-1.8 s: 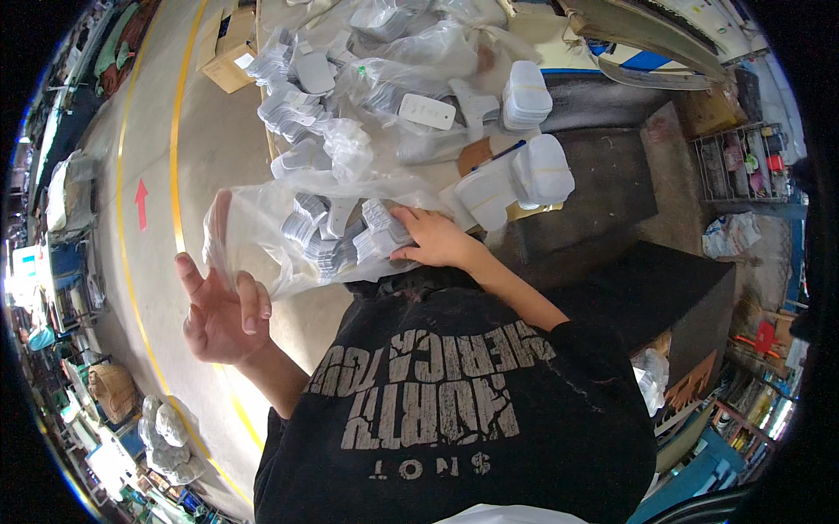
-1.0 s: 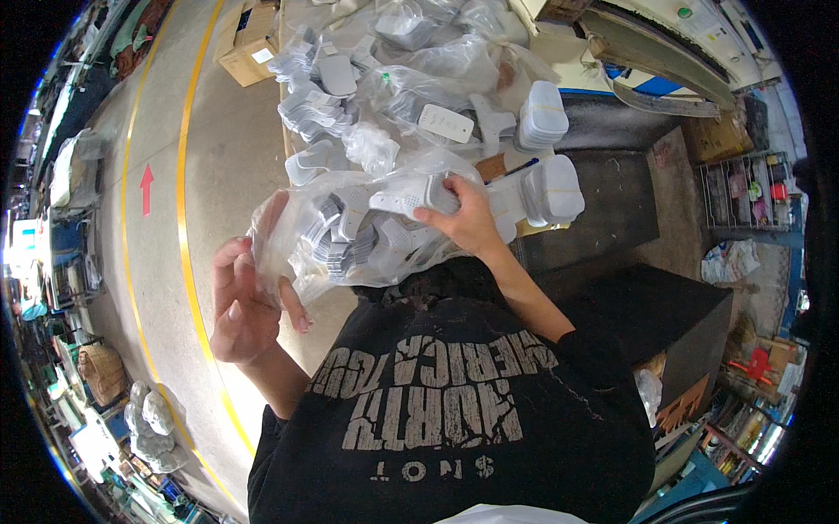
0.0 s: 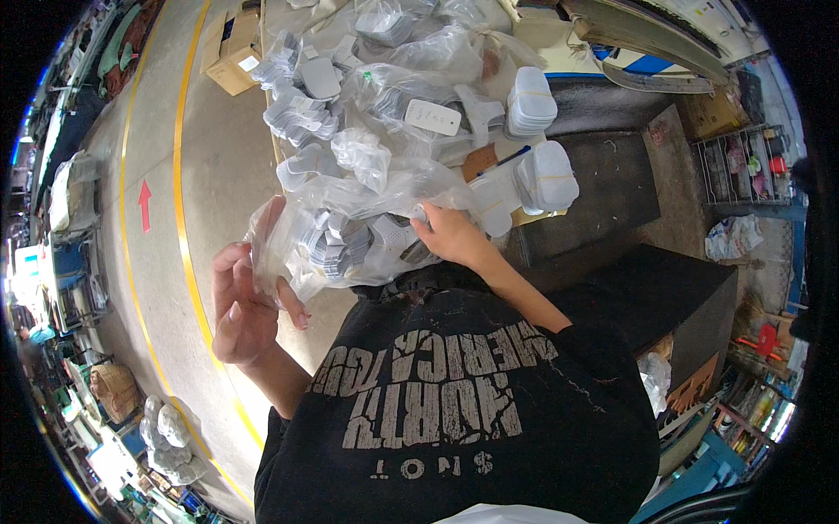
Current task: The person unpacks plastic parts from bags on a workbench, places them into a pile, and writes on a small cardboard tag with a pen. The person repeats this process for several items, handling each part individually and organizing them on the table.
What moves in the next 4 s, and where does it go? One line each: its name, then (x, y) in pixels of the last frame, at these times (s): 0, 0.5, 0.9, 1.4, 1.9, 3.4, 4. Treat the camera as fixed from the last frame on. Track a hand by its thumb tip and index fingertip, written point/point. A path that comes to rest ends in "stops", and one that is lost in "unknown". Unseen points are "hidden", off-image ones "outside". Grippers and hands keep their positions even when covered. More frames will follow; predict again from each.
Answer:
clear plastic bag of Y-shaped grey parts: (347, 232) (354, 231) (352, 230) (344, 222) (377, 212) stops
banded stack of rounded grey pieces: (496, 199) (496, 199) (496, 199) (510, 195) (599, 131) outside outside
clear plastic bag of rounded grey pieces: (448, 52) (448, 52) (448, 52) (448, 52) (448, 52) (467, 34) (472, 21)
left hand: (232, 310)/(241, 231) (232, 302)/(238, 226) (234, 269)/(243, 209) (213, 234)/(218, 206) (273, 136)/(278, 112) (458, 39)/(458, 28) (468, 34)/(454, 18)
right hand: (413, 221)/(423, 211) (460, 209)/(455, 189) (481, 237)/(486, 194) (478, 223)/(493, 189) (493, 196)/(524, 161) (586, 77)/(576, 68) (504, 24)/(479, 31)

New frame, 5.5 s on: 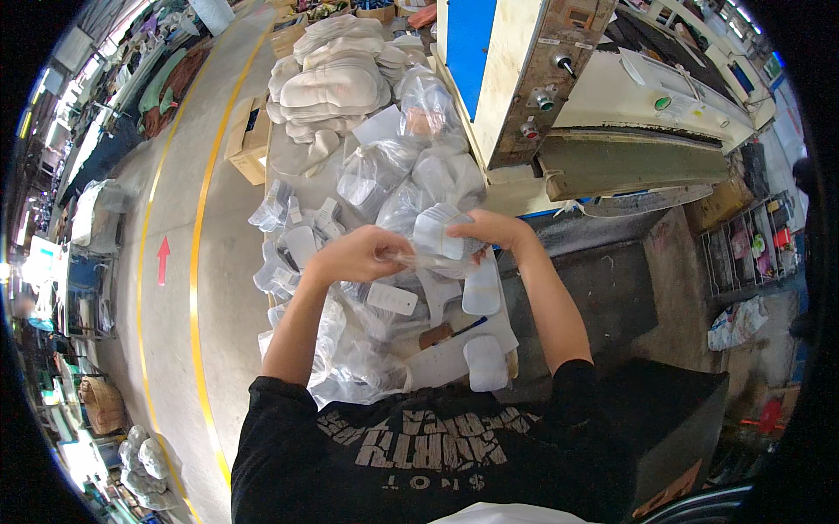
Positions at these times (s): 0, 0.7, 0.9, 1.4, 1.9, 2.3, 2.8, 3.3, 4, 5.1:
banded stack of rounded grey pieces: (443, 233) (430, 185) (430, 179) (459, 233) stops
clear plastic bag of rounded grey pieces: (430, 210) (433, 204) (428, 204) (435, 221) (443, 224) stops
banded stack of rounded grey pieces: (481, 286) (481, 286) (481, 286) (481, 286) (481, 286) (484, 282) (442, 240) stops
banded stack of rounded grey pieces: (487, 287) (487, 287) (487, 287) (487, 287) (487, 287) (487, 287) (487, 287) (489, 278) (428, 203) (428, 203)
brown cardboard tag with handwriting: hidden hidden hidden (455, 242) (421, 235) (411, 235) (388, 217) (380, 217) (383, 216) (372, 213)
left hand: (399, 268)/(405, 260) (388, 263)/(395, 259) (375, 271)/(381, 265) (394, 266)/(397, 261) (397, 238)/(400, 255) (380, 237)/(392, 261) (352, 222)/(372, 243) (343, 222)/(371, 231) (342, 218)/(366, 228) (332, 213)/(355, 227)
right hand: (448, 233)/(450, 239) (424, 202)/(431, 173) (436, 200)/(437, 180) (461, 230)/(458, 219) (454, 257)/(463, 235) (478, 285)/(485, 243) (460, 227)/(464, 211) (478, 273)/(490, 238) (465, 277)/(482, 248) (466, 369)/(481, 333)

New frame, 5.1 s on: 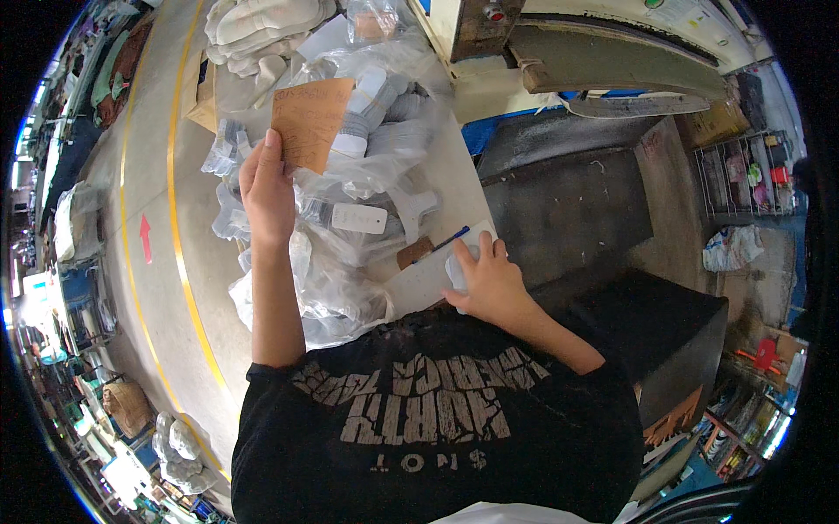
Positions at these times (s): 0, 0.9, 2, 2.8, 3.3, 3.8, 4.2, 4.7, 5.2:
clear plastic bag of rounded grey pieces: (387, 121) (378, 111) (383, 102) (389, 100) (375, 103) (383, 104) stops
banded stack of rounded grey pieces: (465, 270) (383, 122) (389, 116) (400, 102) (400, 102) hidden hidden hidden hidden
banded stack of rounded grey pieces: hidden (468, 273) (468, 273) (468, 273) (468, 273) (473, 266) (447, 153) (404, 47) (437, 95)
brown cardboard tag with handwriting: (309, 123) (286, 118) (305, 128) (292, 116) (283, 124) (286, 125) (319, 142) (318, 141) (305, 153)
left hand: (262, 133)/(293, 143) (245, 141)/(272, 129) (263, 146)/(289, 146) (252, 130)/(279, 152) (245, 139)/(270, 162) (249, 140)/(275, 162) (268, 151)/(301, 157) (264, 152)/(294, 173) (274, 164)/(288, 190)
right hand: (450, 287)/(462, 245) (421, 127)/(437, 119) (376, 90)/(368, 98) (404, 49)/(444, 26) (436, 89)/(443, 37) (455, 282)/(458, 243) (437, 151)/(410, 127) (403, 65)/(388, 26) (452, 183)/(449, 176)

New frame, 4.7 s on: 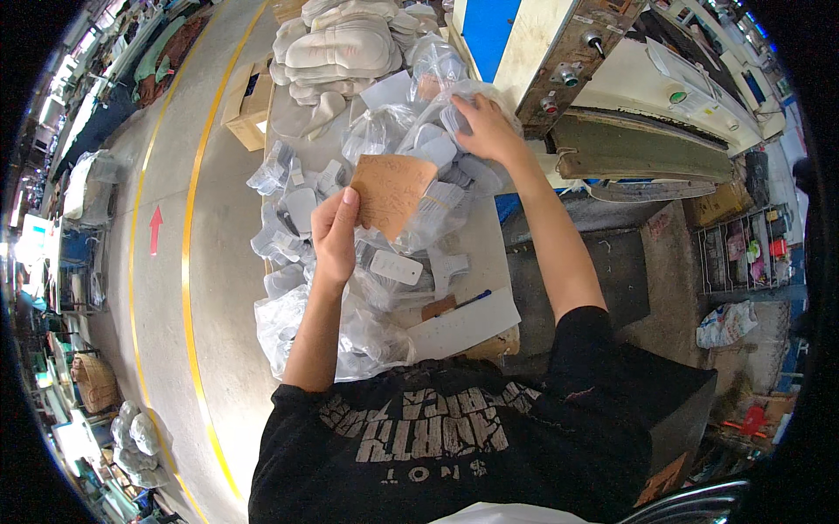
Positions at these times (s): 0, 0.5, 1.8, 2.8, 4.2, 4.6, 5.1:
banded stack of rounded grey pieces: (461, 118) (485, 169) hidden hidden hidden hidden hidden
brown cardboard tag with handwriting: (392, 193) (371, 199) (467, 292) (402, 261) (453, 315) (445, 312) (440, 310)
blue ballpoint pen: (469, 301) (469, 301) (491, 346) (559, 321) (545, 329) (516, 360) (510, 359)
left hand: (343, 190)/(363, 216) (343, 202)/(347, 228) (436, 304)/(441, 316) (372, 274)/(389, 295) (430, 301)/(468, 287) (424, 292)/(461, 285) (416, 293)/(462, 286)
right hand: (458, 135)/(452, 96) (485, 249)/(483, 243) (462, 348)/(471, 343) (546, 303)/(537, 305) (535, 310)/(527, 298) (499, 333)/(490, 339) (502, 332)/(488, 338)

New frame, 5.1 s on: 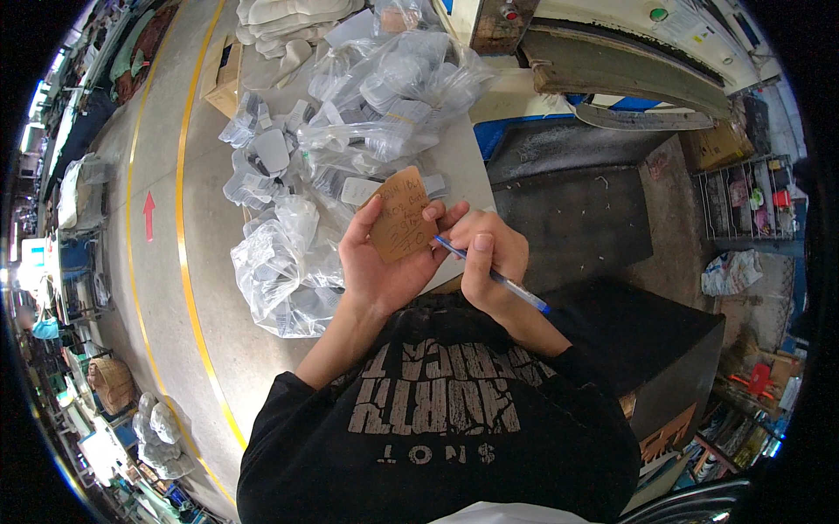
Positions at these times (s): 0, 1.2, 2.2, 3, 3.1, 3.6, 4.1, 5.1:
brown cardboard tag with handwriting: (401, 216) (400, 216) (399, 217) (315, 212) (313, 212) (339, 220) (345, 225) (359, 223)
small brown cardboard tag: (422, 235) (422, 235) (422, 235) (422, 235) (422, 235) (422, 235) (424, 223) (445, 217)
blue ballpoint pen: (493, 275) (488, 273) (481, 272) (535, 251) (534, 250) (469, 226) (460, 225) (499, 215)
left hand: (373, 198)/(424, 188) (379, 207)/(444, 201) (377, 212)/(448, 203) (321, 218)/(345, 190) (320, 220)/(339, 187) (347, 225)/(351, 192) (350, 226)/(361, 197) (352, 221)/(369, 193)
right hand: (470, 230)/(459, 244) (465, 230)/(456, 243) (447, 230)/(450, 242) (543, 208)/(506, 228) (546, 206)/(505, 226) (450, 212)/(459, 210) (440, 214)/(448, 206) (468, 202)/(475, 198)

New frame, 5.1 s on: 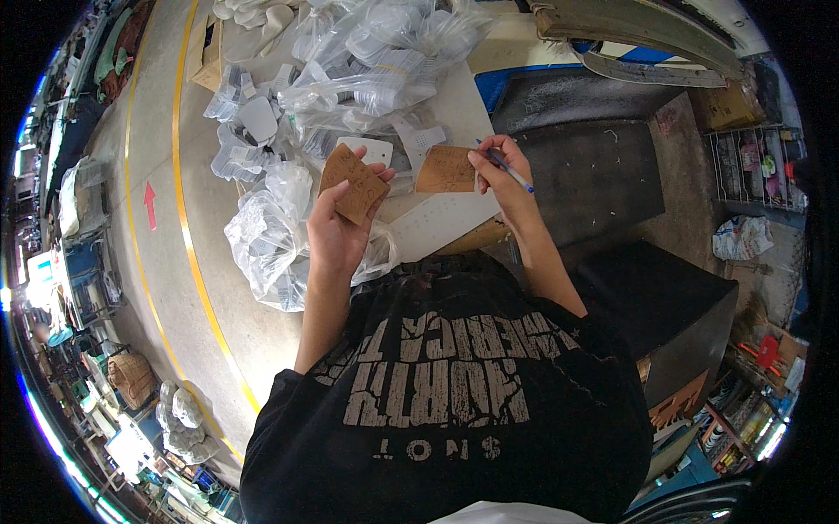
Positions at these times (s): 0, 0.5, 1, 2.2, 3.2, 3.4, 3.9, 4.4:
brown cardboard tag with handwriting: (353, 185) (358, 185) (361, 185) (397, 181) (407, 186) (408, 188) (403, 195) (393, 204)
blue ballpoint pen: (506, 168) (508, 168) (509, 169) (509, 174) (490, 214) (487, 214) (492, 214) (483, 222)
left hand: (343, 183)/(361, 151) (346, 182)/(367, 151) (347, 181)/(370, 151) (368, 175)/(404, 150) (381, 175)/(419, 156) (382, 175)/(421, 156) (378, 174)/(415, 149) (367, 184)/(413, 145)
right hand: (471, 154)/(479, 150) (473, 155)/(481, 150) (475, 155)/(482, 150) (494, 146)/(480, 143) (453, 177)/(459, 195) (452, 175)/(458, 195) (454, 177)/(458, 196) (443, 189)/(453, 208)

